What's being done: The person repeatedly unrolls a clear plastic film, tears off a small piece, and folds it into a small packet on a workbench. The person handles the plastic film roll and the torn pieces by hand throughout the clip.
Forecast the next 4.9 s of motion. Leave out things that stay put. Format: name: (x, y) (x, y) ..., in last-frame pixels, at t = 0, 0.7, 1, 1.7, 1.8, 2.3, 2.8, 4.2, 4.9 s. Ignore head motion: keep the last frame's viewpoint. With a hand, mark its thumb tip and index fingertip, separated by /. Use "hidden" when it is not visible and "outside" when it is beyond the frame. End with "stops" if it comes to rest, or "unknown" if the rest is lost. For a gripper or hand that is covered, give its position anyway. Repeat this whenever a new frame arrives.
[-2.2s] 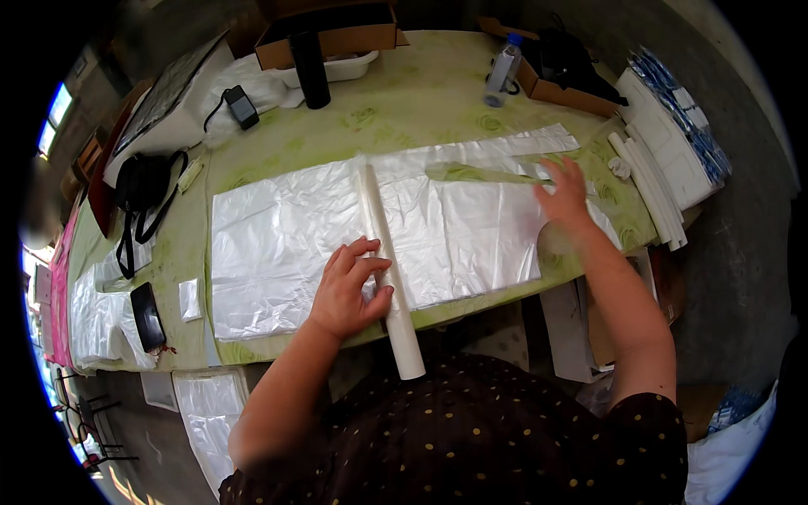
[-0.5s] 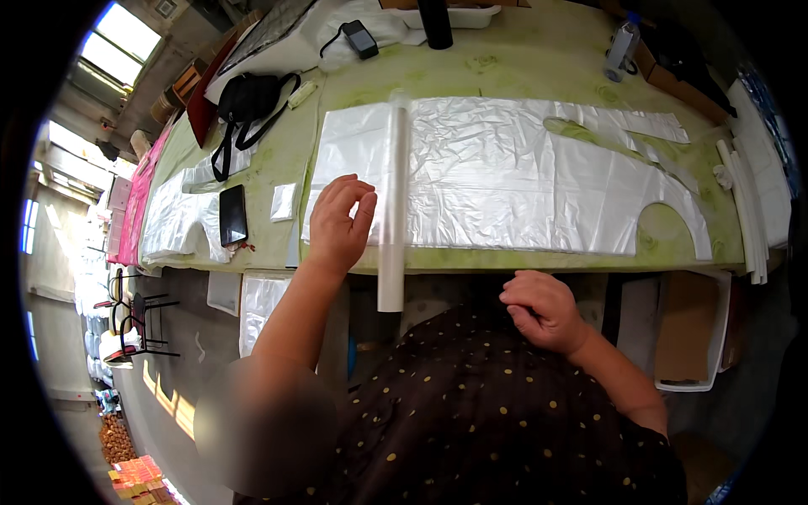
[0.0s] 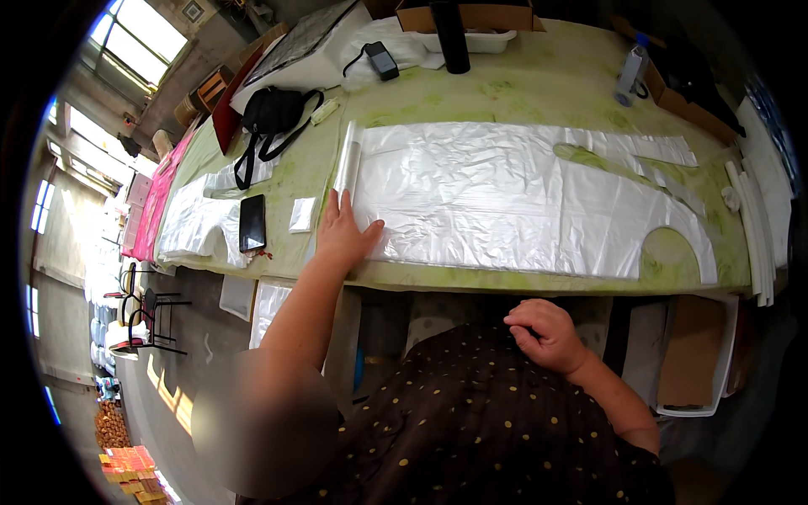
white plastic tube: (336, 221) (462, 218) (478, 222) (513, 245) (516, 249) (555, 305) (617, 350) (555, 176) (555, 176)
thin translucent plastic apron: (345, 183) (455, 182) (471, 188) (498, 222) (501, 226) (509, 235) (505, 232) (499, 238) (496, 255)
left hand: (367, 224)/(337, 189) (453, 202)/(467, 191) (491, 237)/(460, 199) (453, 162)/(447, 149) (454, 162)/(456, 162) (457, 167)/(454, 170) (475, 184)/(463, 140) (500, 277)/(510, 236) (512, 293)/(487, 207)
right hand: (514, 328)/(512, 321) (466, 329)/(490, 258) (483, 326)/(504, 259) (544, 352)/(550, 293) (547, 353)/(554, 295) (597, 406)/(607, 356) (621, 423)/(632, 392) (522, 256)/(521, 243) (510, 282)/(504, 260)

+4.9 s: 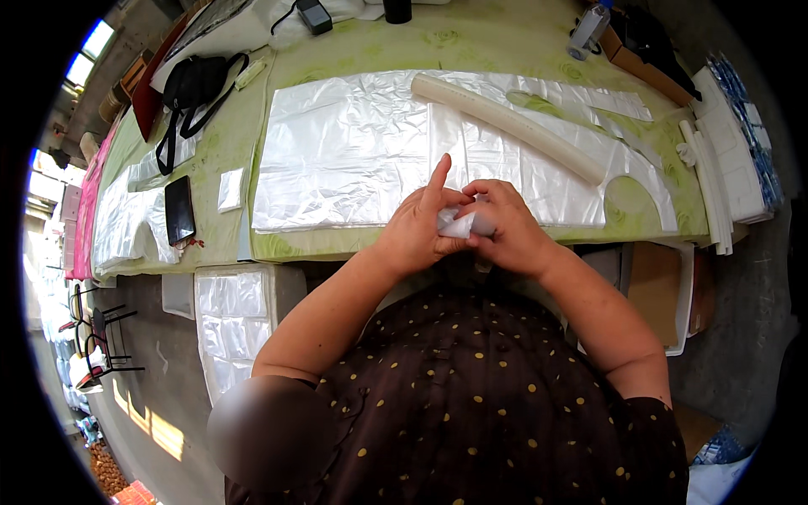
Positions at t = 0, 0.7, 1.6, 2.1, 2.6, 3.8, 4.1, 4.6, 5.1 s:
thin translucent plastic apron: (454, 208) (447, 157) (447, 186) (445, 218) (447, 196) (448, 189) (436, 217) (438, 271) (424, 254)
left hand: (476, 248)/(441, 157) (435, 204)/(417, 147) (456, 232)/(443, 172) (424, 247)/(440, 205) (424, 219)/(429, 205) (444, 223)/(443, 188) (436, 269)/(437, 258) (431, 251)/(437, 244) (415, 252)/(416, 244)
right hand: (472, 237)/(463, 213) (452, 172)/(458, 170) (466, 214)/(462, 194) (474, 254)/(468, 238) (471, 220)/(460, 194) (455, 191)/(454, 165) (450, 220)/(448, 193) (452, 252)/(449, 232) (447, 239)/(450, 223)

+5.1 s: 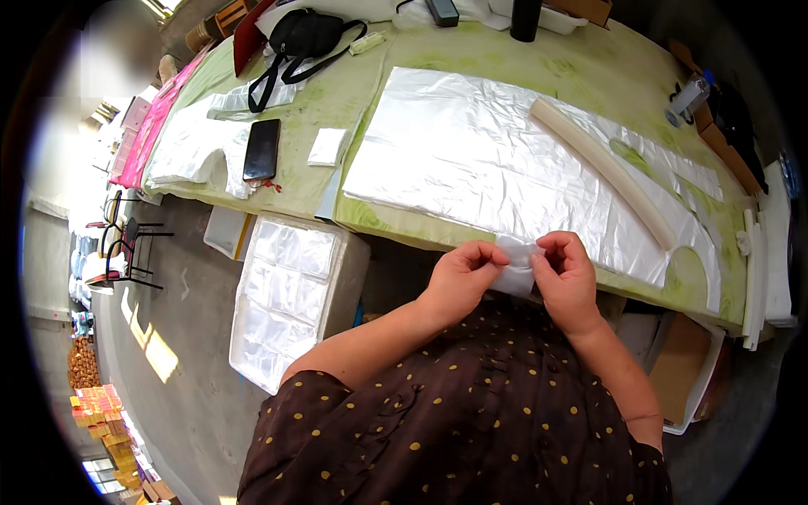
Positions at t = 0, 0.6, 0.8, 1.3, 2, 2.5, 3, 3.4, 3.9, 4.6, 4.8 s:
white plastic tube: (609, 167) (609, 167) (609, 167) (606, 182) (598, 217) stops
thin translucent plastic apron: (515, 265) (328, 142) stops
thin translucent plastic apron: (545, 174) (545, 174) (545, 174) (545, 174) (545, 174) (555, 190) (558, 189) (556, 188) (583, 191) (573, 198) (572, 195)
left hand: (497, 261)/(501, 253) (320, 137)/(321, 131) (341, 140)/(328, 123) (328, 136)/(321, 119) (589, 236)/(612, 209) (638, 246)/(632, 238) (633, 247)/(627, 236) (636, 242)/(629, 235) (694, 218)/(688, 213) (437, 129)/(423, 113) (453, 124)/(448, 95)
right hand: (531, 258)/(539, 244) (547, 274)/(548, 264) (607, 255)/(612, 242) (639, 258)/(646, 231) (609, 284)/(617, 263) (636, 319)/(641, 306) (656, 280)/(660, 270) (666, 243)/(681, 225) (670, 240)/(690, 213) (697, 248)/(713, 242) (695, 253)/(707, 243)

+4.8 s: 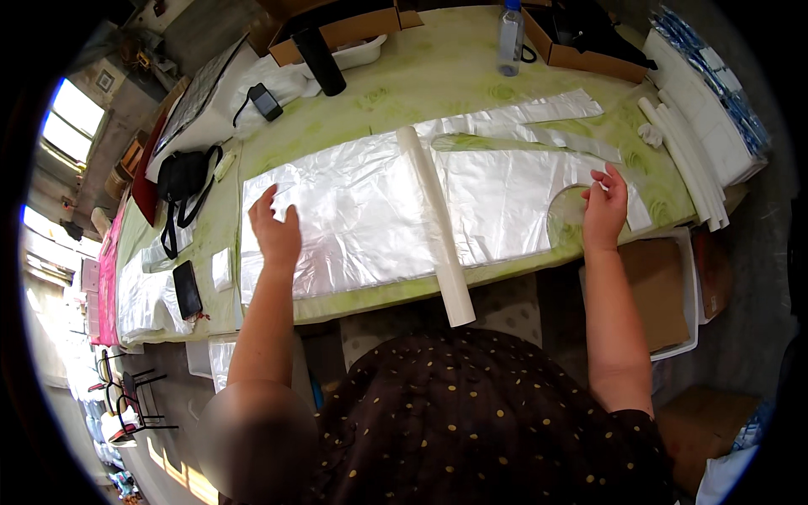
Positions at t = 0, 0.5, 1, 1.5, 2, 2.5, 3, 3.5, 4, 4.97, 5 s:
white plastic tube: (437, 225) (429, 225) (413, 232) (388, 235) (388, 236) (387, 236) (372, 240) (323, 249) (264, 259) (346, 245) (351, 244)
thin translucent plastic apron: (431, 208) (429, 204) (416, 207) (395, 209) (398, 214) (395, 206) (385, 207) (333, 219) (269, 228) (348, 203) (354, 203)
left hand: (296, 212)/(280, 191) (420, 243)/(413, 209) (417, 213)/(417, 193) (399, 246)/(401, 215) (397, 248)/(400, 217) (382, 234)/(375, 209) (370, 241)/(383, 233) (319, 274)/(323, 256) (270, 268)/(261, 242) (353, 235)/(325, 214) (361, 238)/(329, 214)
right hand: (589, 185)/(599, 166) (448, 299)/(436, 283) (451, 278)/(445, 260) (421, 174)/(432, 148) (599, 152)/(618, 130) (415, 203)/(408, 160) (393, 292)/(382, 281) (387, 340)/(376, 335) (410, 334)/(403, 328) (376, 351)/(377, 269) (381, 348)/(382, 267)

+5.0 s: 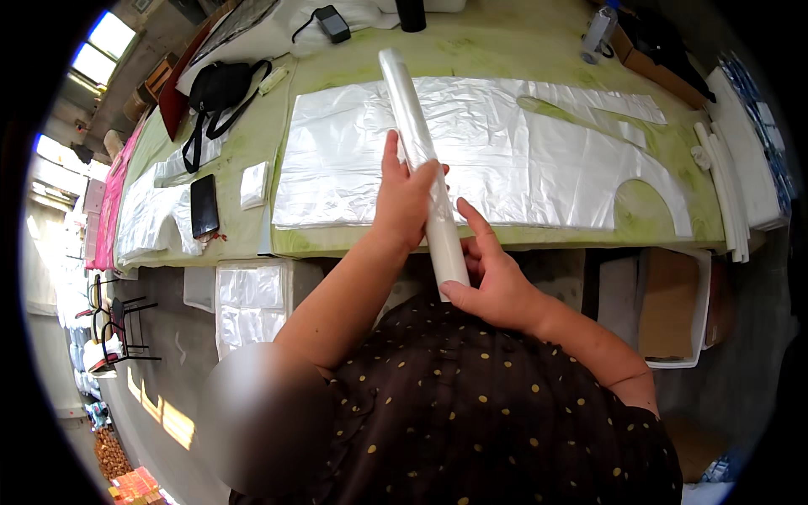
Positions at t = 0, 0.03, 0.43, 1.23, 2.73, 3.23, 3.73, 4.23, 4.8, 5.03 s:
white plastic tube: (428, 173) (434, 173) (475, 181) (511, 216) (562, 129) (568, 132) stops
thin translucent plastic apron: (417, 138) (423, 139) (465, 149) (484, 187) (485, 201) (489, 189) (496, 182) (499, 211) (506, 201) (499, 205)
left hand: (432, 165)/(395, 141) (440, 171)/(400, 142) (480, 182)/(457, 150) (439, 109)/(438, 117) (465, 250)/(505, 233) (479, 221)/(465, 153) (495, 206)/(501, 154) (480, 251)/(506, 198) (484, 209)/(492, 164) (478, 220)/(496, 196)
right hand: (441, 294)/(455, 205) (447, 292)/(460, 204) (490, 287)/(491, 215) (544, 329)/(547, 260) (606, 184)/(611, 153) (502, 223)/(499, 208) (498, 182)/(505, 173) (512, 243)/(515, 215) (514, 225)/(511, 190) (520, 235)/(515, 206)

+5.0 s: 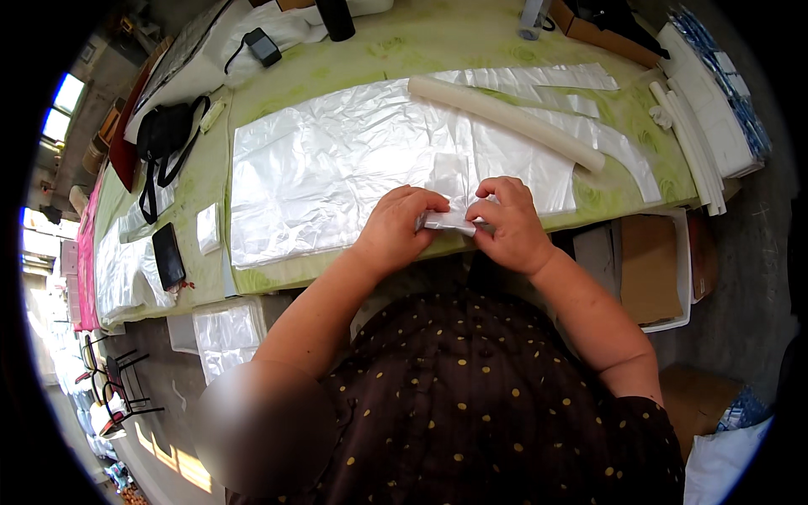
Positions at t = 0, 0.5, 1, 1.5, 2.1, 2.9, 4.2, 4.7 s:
thin translucent plastic apron: (449, 206) (452, 210) (453, 199) (448, 175) (450, 181) (428, 275) (250, 226) (215, 220)
left hand: (431, 225)/(445, 198) (421, 221)/(440, 202) (433, 208)/(431, 198) (426, 191)/(419, 185) (455, 244)/(461, 208) (415, 257)/(439, 253) (234, 223)/(234, 208) (212, 206)/(200, 199)
right hand: (477, 232)/(466, 204) (473, 232)/(464, 205) (470, 213)/(477, 200) (469, 184)/(477, 189) (469, 188)/(462, 157) (450, 293)/(456, 269) (456, 276)/(457, 266) (460, 280)/(460, 272)

